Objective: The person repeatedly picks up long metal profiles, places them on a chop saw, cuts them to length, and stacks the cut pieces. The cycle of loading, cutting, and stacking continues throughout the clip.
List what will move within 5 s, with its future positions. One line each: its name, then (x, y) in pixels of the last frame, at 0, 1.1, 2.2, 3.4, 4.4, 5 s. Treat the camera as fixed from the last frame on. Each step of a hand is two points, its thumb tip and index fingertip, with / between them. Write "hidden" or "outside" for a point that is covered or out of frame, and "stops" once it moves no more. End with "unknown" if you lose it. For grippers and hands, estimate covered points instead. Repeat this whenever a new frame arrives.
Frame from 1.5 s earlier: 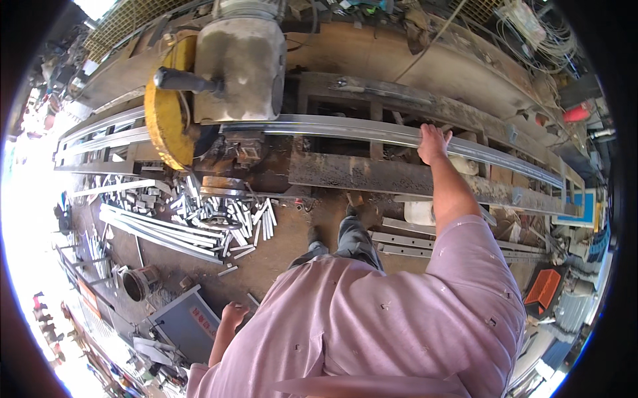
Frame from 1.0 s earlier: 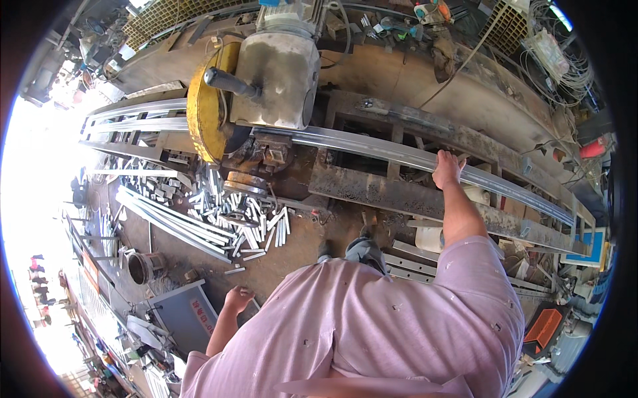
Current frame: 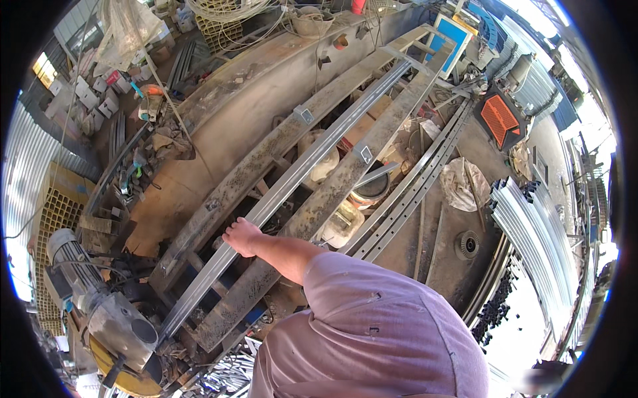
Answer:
short bundle of silver square metal tubes: (277, 194) (248, 220) (235, 230) (227, 234) stops
left hand: (258, 359)/(252, 360) (318, 393)/(316, 396) (319, 393)/(317, 395) (324, 389)/(323, 392) stops
right hand: (242, 247)/(231, 237) (253, 227)/(243, 222) (253, 217)/(244, 213) (251, 211)/(243, 208) stops

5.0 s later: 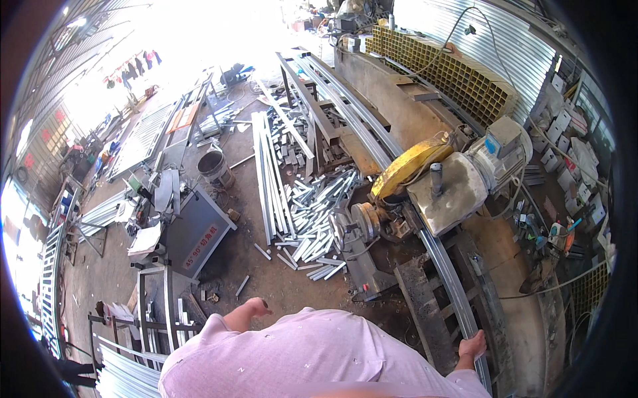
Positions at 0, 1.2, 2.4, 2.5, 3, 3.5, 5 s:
short bundle of silver square metal tubes: (463, 313) (464, 314) (463, 323) (463, 323) (466, 335) (467, 335) (472, 339)
left hand: (273, 314)/(265, 308) (275, 317)/(268, 309) (288, 310)/(280, 302) (287, 312)/(281, 302) (288, 313)/(281, 302) (301, 306)/(296, 296) (431, 289)/(448, 258)
right hand: (471, 340)/(477, 336) (471, 339)/(477, 335) (466, 338)/(473, 333) (465, 338)/(473, 332) (464, 338)/(472, 333) (464, 340)/(474, 333) outside/(415, 395)

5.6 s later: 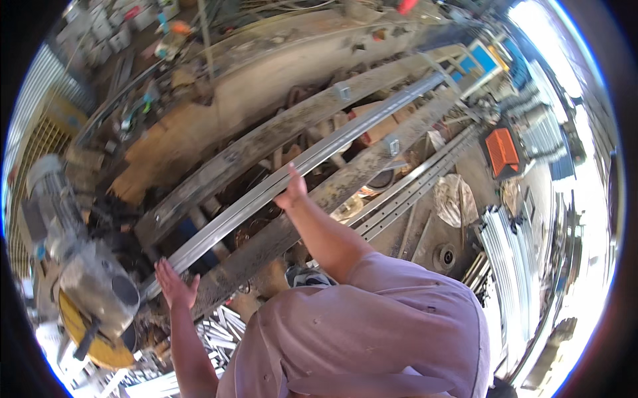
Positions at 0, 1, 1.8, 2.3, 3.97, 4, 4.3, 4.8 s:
short bundle of silver square metal tubes: (284, 177) (293, 190) (441, 310) (475, 302) (507, 279) stops
left hand: (196, 278)/(161, 260) (210, 264)/(178, 239) (195, 280)/(195, 261) (273, 247)/(287, 221) (487, 233)/(492, 225) (487, 235)/(492, 227) (451, 247)/(451, 240) (395, 222)/(389, 214)
right hand: (287, 162)/(278, 169) (372, 118)/(359, 119) (470, 281)/(457, 277) (463, 284)/(457, 283) (417, 331)/(404, 336) (416, 331)/(403, 335) (433, 320)/(423, 324) (451, 297)/(445, 299)

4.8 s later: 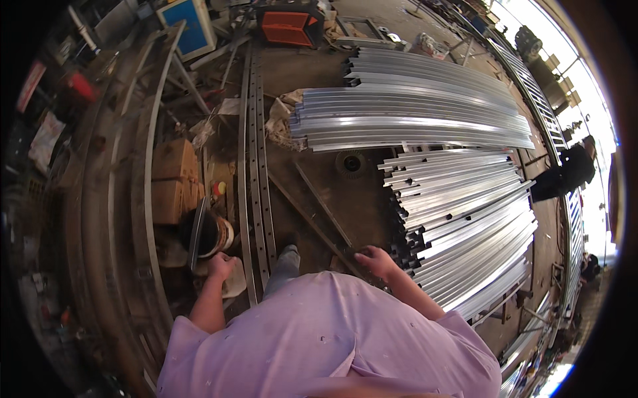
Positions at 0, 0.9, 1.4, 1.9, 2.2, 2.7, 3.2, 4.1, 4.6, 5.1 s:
left hand: (239, 264)/(230, 263) (297, 383)/(297, 384) outside outside outside outside outside outside outside outside
right hand: (355, 256)/(359, 255) (287, 287)/(296, 290) (256, 365)/(262, 359) (231, 373)/(234, 365) (259, 365)/(262, 356) (293, 380)/(298, 372) (278, 390)/(282, 382) outside outside (153, 316)/(134, 309)

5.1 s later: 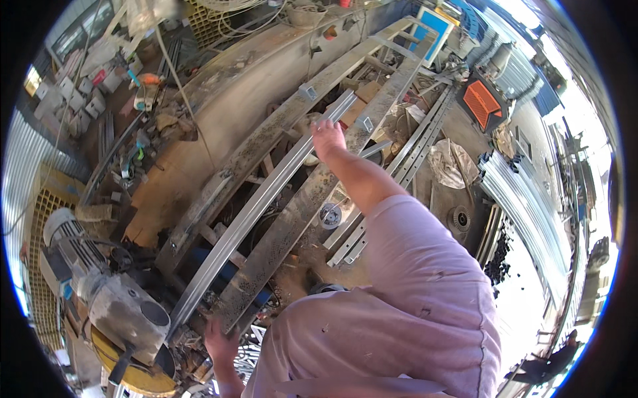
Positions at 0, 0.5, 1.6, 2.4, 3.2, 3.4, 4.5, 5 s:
long bundle of silver square metal tubes: (189, 298) (197, 292) (222, 243) (190, 300) (191, 301) (193, 295) (189, 299) (217, 227)
left hand: (236, 330)/(219, 317) (235, 251)/(219, 235) (270, 198)/(253, 185) (290, 374)/(282, 375) (323, 393)/(319, 390) (310, 389)/(306, 391) (277, 336)/(261, 329) (243, 226)/(214, 212)
right hand: (317, 154)/(307, 132) (377, 281)/(380, 265) (378, 290)/(383, 279) (254, 229)/(237, 214) (264, 201)/(255, 199) (263, 201)/(255, 199) (332, 252)/(330, 236) (395, 299)/(401, 290)

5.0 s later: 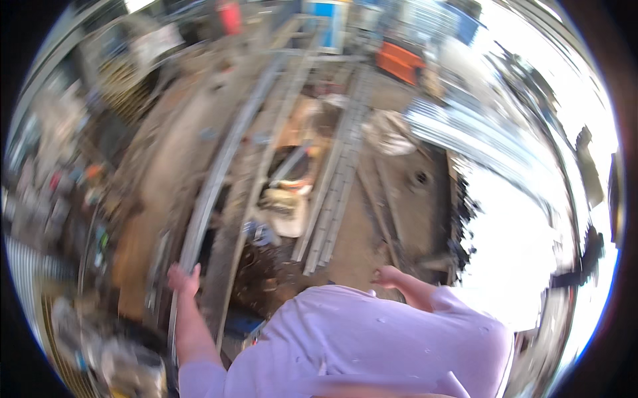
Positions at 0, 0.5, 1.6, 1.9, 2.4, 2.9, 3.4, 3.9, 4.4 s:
long bundle of silver square metal tubes: (182, 277) (183, 262) (178, 258) (179, 258) hidden hidden hidden (175, 254) hidden
right hand: (369, 284)/(374, 273) (372, 324)/(376, 319) (382, 303)/(387, 303) (385, 293)/(388, 295) (379, 285)/(383, 285) stops

